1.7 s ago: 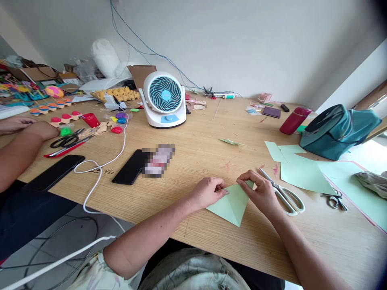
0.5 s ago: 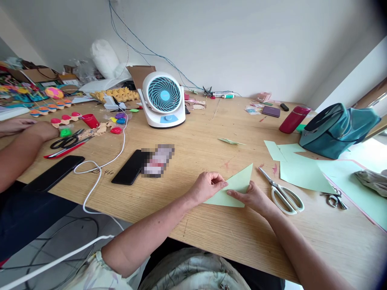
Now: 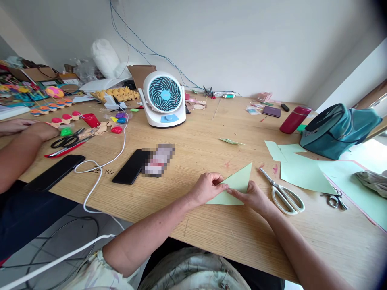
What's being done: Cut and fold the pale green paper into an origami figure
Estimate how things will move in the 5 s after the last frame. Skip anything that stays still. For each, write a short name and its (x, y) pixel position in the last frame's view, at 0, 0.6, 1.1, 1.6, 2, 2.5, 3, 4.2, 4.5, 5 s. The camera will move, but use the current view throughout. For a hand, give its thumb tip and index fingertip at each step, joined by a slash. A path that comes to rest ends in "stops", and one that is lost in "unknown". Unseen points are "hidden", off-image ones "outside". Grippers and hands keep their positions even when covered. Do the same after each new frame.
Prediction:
pale green folded paper triangle: (233, 188) (233, 188) (239, 181) (237, 176) (235, 175) (233, 175) (234, 175) (235, 188) (233, 188) (234, 182)
left hand: (231, 187)/(222, 190) (230, 186)/(217, 191) (223, 183)/(218, 187) (219, 167)/(214, 167) (215, 165)/(214, 167) (213, 166)/(210, 167) (216, 169)/(219, 169) (227, 181)/(235, 179) (228, 176)/(228, 177) (223, 176)/(217, 175)
right hand: (228, 191)/(230, 194) (230, 187)/(232, 190) (247, 171)/(245, 173) (252, 170)/(249, 167) (252, 170)/(253, 162) (254, 173)/(248, 164) (253, 175)/(248, 161) (243, 181)/(231, 171) (241, 182)/(228, 173) (243, 182)/(232, 174)

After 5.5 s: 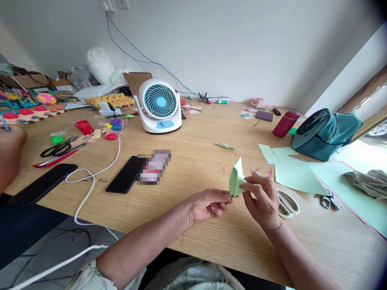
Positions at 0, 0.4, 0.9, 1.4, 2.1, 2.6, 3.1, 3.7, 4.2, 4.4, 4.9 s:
pale green folded paper triangle: (236, 179) (239, 174) (236, 174) (234, 174) (222, 170) stops
left hand: (232, 199)/(234, 197) (233, 195)/(231, 193) (231, 191)/(227, 194) (234, 193)/(227, 196) (225, 184)/(221, 189) (223, 181)/(220, 187) unknown
right hand: (247, 187)/(241, 188) (248, 187)/(242, 189) (242, 187)/(236, 188) (241, 187)/(236, 187) (223, 188)/(224, 194) (226, 188)/(228, 194) (229, 190)/(233, 200) (228, 185)/(232, 194) (229, 183)/(233, 194) (229, 183)/(232, 194) (224, 186)/(230, 195)

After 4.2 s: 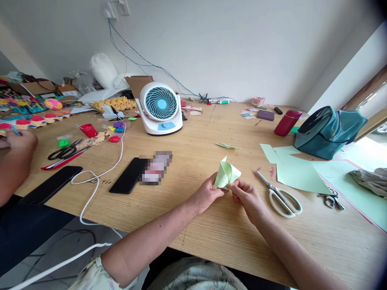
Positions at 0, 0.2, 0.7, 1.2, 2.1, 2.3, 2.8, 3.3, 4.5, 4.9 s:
pale green folded paper triangle: (226, 173) (225, 173) (224, 172) (223, 172) (222, 174) (222, 174) (223, 173) (220, 173) stops
left hand: (232, 193)/(233, 177) (232, 188)/(232, 176) (226, 179)/(228, 179) (225, 177)/(226, 177) (224, 175)/(224, 176) (226, 176)/(225, 176) (228, 179)/(226, 180) (227, 179)/(223, 178) (224, 176)/(219, 172) (227, 179)/(221, 173)
right hand: (229, 182)/(234, 193) (229, 183)/(233, 193) (224, 185)/(230, 195) (222, 186)/(229, 195) (219, 188)/(225, 197) (219, 188)/(225, 197) (220, 187)/(225, 196) (219, 188)/(226, 198) (227, 184)/(226, 189) (225, 186)/(228, 194)

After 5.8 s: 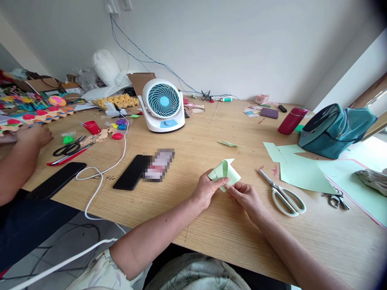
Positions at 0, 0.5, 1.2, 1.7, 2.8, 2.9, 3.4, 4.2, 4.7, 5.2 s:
left hand: (232, 179)/(225, 174) (232, 180)/(228, 181) (234, 185)/(229, 183) (232, 182)/(225, 181) (237, 193)/(227, 190) (237, 192)/(227, 190) (238, 193)/(228, 189) (235, 186)/(225, 185) (235, 187)/(225, 185) (232, 185)/(225, 181)
right hand: (225, 187)/(231, 197) (227, 185)/(236, 195) (225, 187)/(234, 194) (241, 175)/(237, 184) (237, 179)/(232, 186) (236, 180)/(232, 185) (236, 181)/(233, 185) (232, 183)/(237, 189) (232, 184)/(237, 189) (234, 181)/(235, 191)

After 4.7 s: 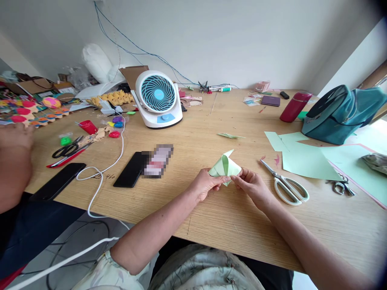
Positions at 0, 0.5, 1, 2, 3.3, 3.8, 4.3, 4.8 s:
left hand: (235, 179)/(225, 178) (232, 177)/(225, 174) (231, 175)/(222, 172) (233, 175)/(223, 176) (231, 175)/(224, 173) (234, 176)/(227, 175) (228, 170)/(222, 175) (224, 164)/(217, 174)
right hand: (232, 176)/(237, 181) (234, 173)/(236, 183) (234, 174)/(234, 178) (234, 173)/(235, 177) (231, 175)/(232, 183) (226, 183)/(230, 190) (226, 184)/(234, 191) (224, 187)/(232, 192)

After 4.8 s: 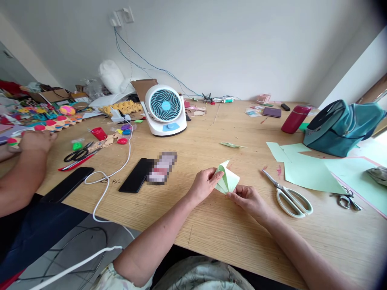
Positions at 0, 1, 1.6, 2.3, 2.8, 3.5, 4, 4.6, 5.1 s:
pale green folded paper triangle: (227, 179) (224, 185) (237, 207) (239, 212) (240, 216) (244, 209) (236, 188) (243, 191) (240, 197)
left hand: (226, 173)/(219, 183) (223, 169)/(210, 182) (227, 191)/(235, 189) (232, 201)/(237, 200) (233, 201)/(237, 201) (224, 178)/(227, 180) (211, 166)/(216, 168) (232, 196)/(240, 196) (232, 198)/(237, 198)
right hand: (226, 195)/(234, 201) (223, 202)/(229, 208) (241, 219)/(245, 230) (244, 223)/(249, 236) (252, 224)/(264, 241) (250, 197)/(246, 199) (243, 179)/(242, 187) (242, 182)/(245, 190) (245, 184)/(242, 182)

